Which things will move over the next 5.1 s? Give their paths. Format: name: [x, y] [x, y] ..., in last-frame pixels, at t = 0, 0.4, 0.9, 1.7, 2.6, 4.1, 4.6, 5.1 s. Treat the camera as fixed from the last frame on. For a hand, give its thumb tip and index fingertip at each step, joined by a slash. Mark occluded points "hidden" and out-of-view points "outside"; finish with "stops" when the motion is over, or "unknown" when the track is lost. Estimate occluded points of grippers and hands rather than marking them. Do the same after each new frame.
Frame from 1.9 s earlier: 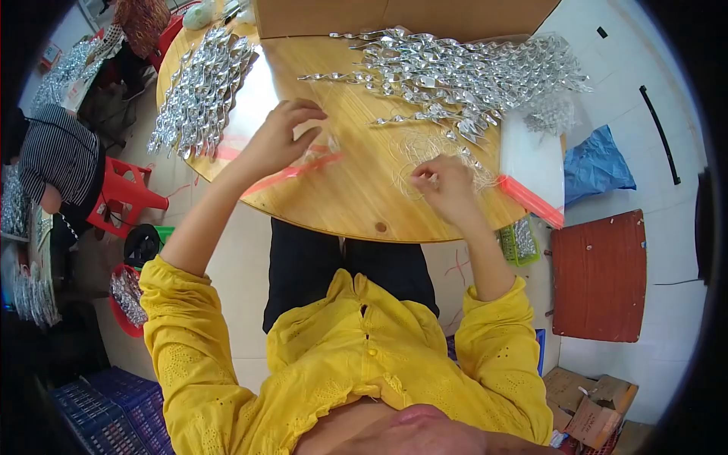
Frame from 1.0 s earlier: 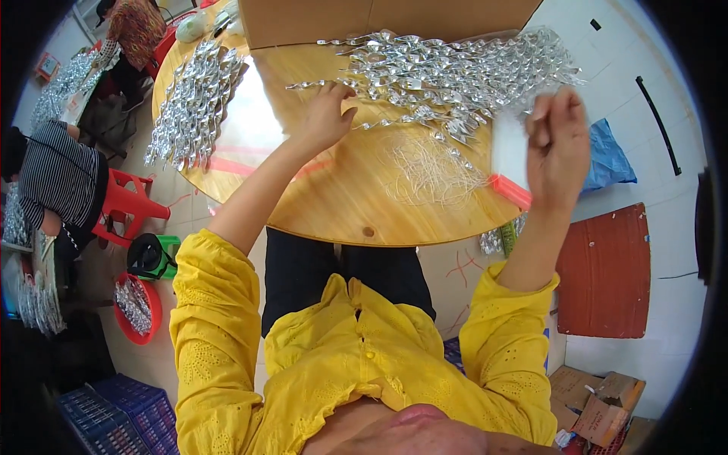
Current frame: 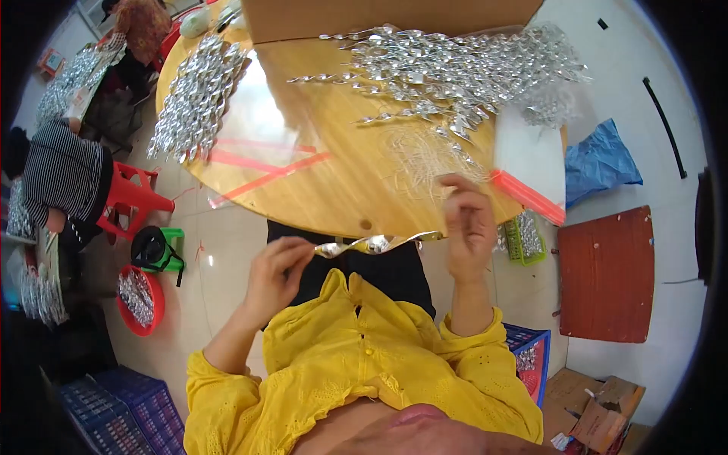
silver spiral rod: [373, 243] [326, 260] [299, 270] [308, 262] [305, 284] [283, 308] hidden hidden
thin white string: [390, 240] [361, 237] [321, 234] hidden [326, 238] [348, 225] [343, 246] [348, 245]
left hand: [308, 259]/[312, 251] [302, 295]/[300, 284] [301, 244]/[318, 239] [311, 249]/[323, 236] [318, 248]/[327, 235] [321, 206]/[321, 203] [344, 241]/[347, 241] [340, 244]/[342, 245]
right hand: [452, 207]/[455, 203] [362, 214]/[366, 210] [334, 235]/[339, 231] unknown

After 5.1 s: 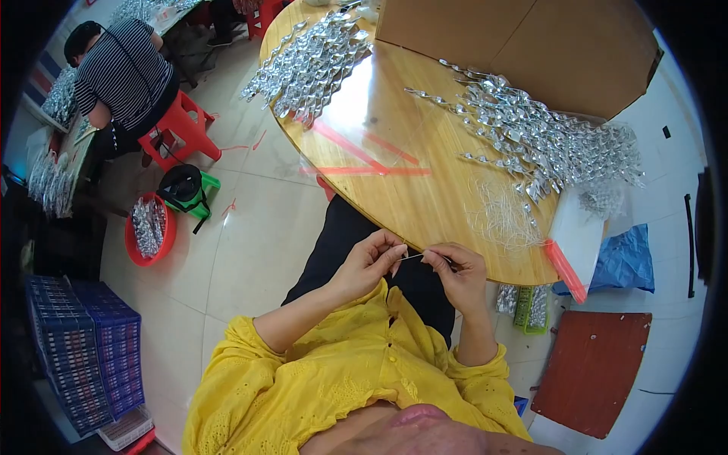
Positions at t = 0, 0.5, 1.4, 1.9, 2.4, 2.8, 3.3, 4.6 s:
thin white string: [412, 256] [416, 245] [427, 249] [412, 249] [414, 243] [414, 248] [412, 253] [490, 218]
left hand: [405, 252]/[406, 254] [404, 244]/[407, 247] [422, 251]/[429, 253] [401, 251]/[411, 231] [407, 251]/[415, 251] [402, 252]/[406, 258] [402, 250]/[408, 255] [347, 298]/[358, 288]
right hand: [430, 258]/[431, 253] [431, 248]/[431, 241] [436, 252]/[435, 247] [427, 258]/[448, 256] [432, 261]/[432, 243] [421, 272]/[418, 243] [430, 257]/[428, 252] [551, 209]/[548, 197]

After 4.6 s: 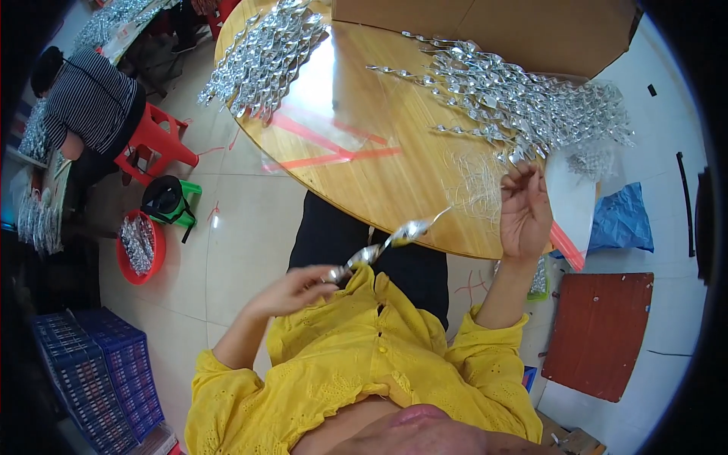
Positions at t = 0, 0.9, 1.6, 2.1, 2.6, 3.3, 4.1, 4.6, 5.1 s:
silver spiral rod: [378, 249] [227, 70] hidden hidden hidden hidden hidden hidden hidden
silver spiral rod: [414, 77] [414, 77] [414, 77] [414, 77] [414, 77] [414, 77] [414, 77] [418, 78] [485, 44]
thin white string: hidden hidden hidden hidden [439, 192] [449, 200] [462, 210] [446, 210] [463, 218]
left hand: [333, 292]/[343, 281] [228, 57]/[224, 58] [319, 157]/[331, 135] [387, 168]/[395, 156] [393, 226]/[406, 218] [391, 207]/[401, 195] [399, 81]/[405, 68] [471, 100]/[470, 89] [461, 63]/[460, 46]
right hand: [538, 180]/[533, 167] [442, 222]/[444, 216] [448, 198]/[454, 196] [530, 151]/[528, 145] [441, 195]/[445, 194] [627, 151]/[620, 139] [464, 214]/[467, 211] [449, 217]/[451, 214] [470, 213]/[471, 210]

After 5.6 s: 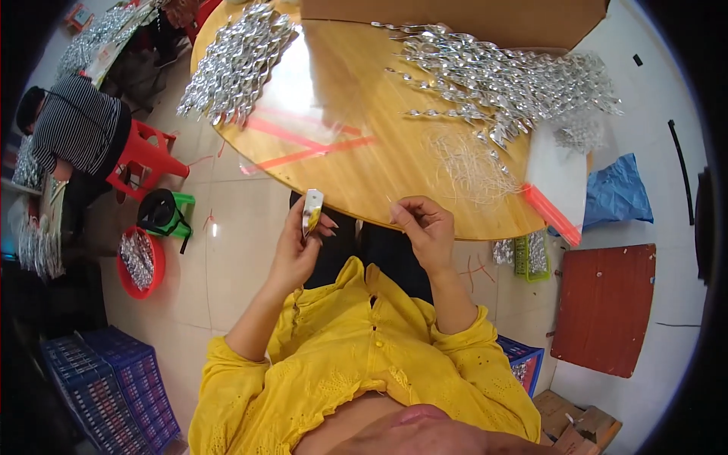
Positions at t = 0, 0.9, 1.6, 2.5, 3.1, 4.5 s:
silver spiral rod: [311, 218] [344, 239] [337, 251] [324, 253] [317, 271] hidden
thin white string: [391, 207] [356, 217] [358, 221] [370, 210] [386, 187] [396, 196]
left hand: [321, 239]/[324, 205] [345, 230]/[361, 221] [345, 228]/[365, 227] [309, 184]/[321, 187] [349, 178]/[353, 181] [388, 210]/[396, 185]
right hand: [400, 212]/[399, 209] [367, 231]/[367, 223] [366, 235]/[381, 192] [411, 226]/[409, 222] [428, 192]/[430, 186] [407, 220]/[436, 218]

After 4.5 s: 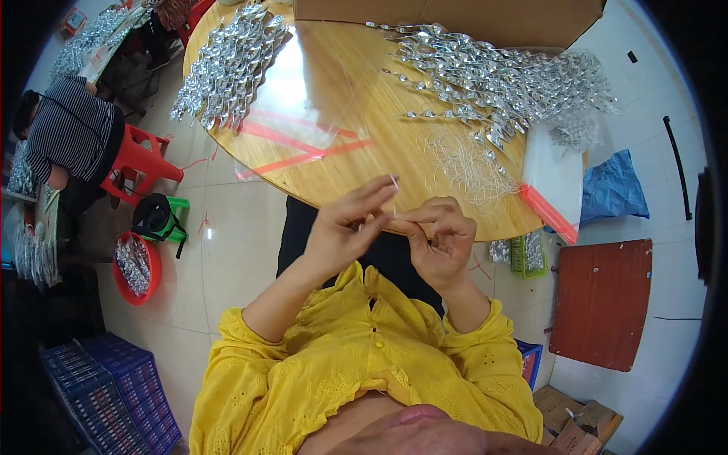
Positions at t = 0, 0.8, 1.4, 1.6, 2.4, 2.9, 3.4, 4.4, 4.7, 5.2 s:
silver spiral rod: hidden hidden hidden hidden [305, 271] [413, 234] [393, 213] [196, 79] hidden hidden
thin white string: [395, 199] [393, 223] [389, 221] [391, 221] [410, 207] [476, 168] hidden hidden hidden hidden
left hand: [387, 213]/[395, 187] [385, 225]/[392, 233] [354, 228]/[360, 229] [355, 236]/[355, 245] [327, 251]/[335, 246] [325, 261]/[333, 238] [368, 267]/[366, 246] [199, 68]/[196, 66] [182, 70]/[181, 62] [285, 154]/[295, 133]
right hand: [406, 223]/[436, 220] [397, 234]/[386, 210] [427, 217]/[420, 215] [434, 209]/[426, 210] [492, 166]/[494, 173] [523, 158]/[518, 157] [529, 161]/[526, 141] [430, 203]/[434, 196] [468, 192]/[472, 187] [419, 171]/[424, 167]

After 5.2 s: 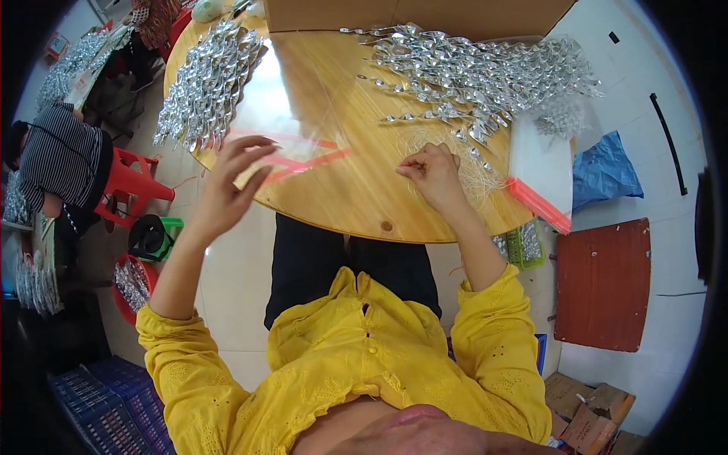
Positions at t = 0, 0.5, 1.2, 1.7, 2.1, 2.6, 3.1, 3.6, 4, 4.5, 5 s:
silver spiral rod: [422, 116] [422, 116] [411, 128] [350, 246] [310, 264] [322, 261] [327, 262] [331, 256] [333, 271] [337, 280] [339, 281]
thin white string: [402, 169] [429, 188] [475, 222] [409, 199] [340, 232] [336, 235] [340, 240] [343, 236] [352, 241] [359, 246] [357, 245]
left hand: [268, 170]/[276, 149] [376, 130]/[374, 112] [358, 136]/[355, 135] [296, 293]/[303, 284] [309, 242]/[331, 244] [323, 244]/[340, 247] [327, 247]/[344, 245] [329, 252]/[346, 250] [343, 260]/[357, 248] [353, 252]/[361, 240] [355, 250]/[363, 238]
right hand: [404, 174]/[409, 169] [595, 151]/[586, 144] [486, 216]/[484, 205] [400, 204]/[400, 200] [348, 236]/[349, 231] [348, 246]/[342, 245] [354, 244]/[347, 244] [353, 244]/[352, 234] [353, 252]/[371, 218] [355, 264]/[373, 224] [358, 265]/[376, 219]

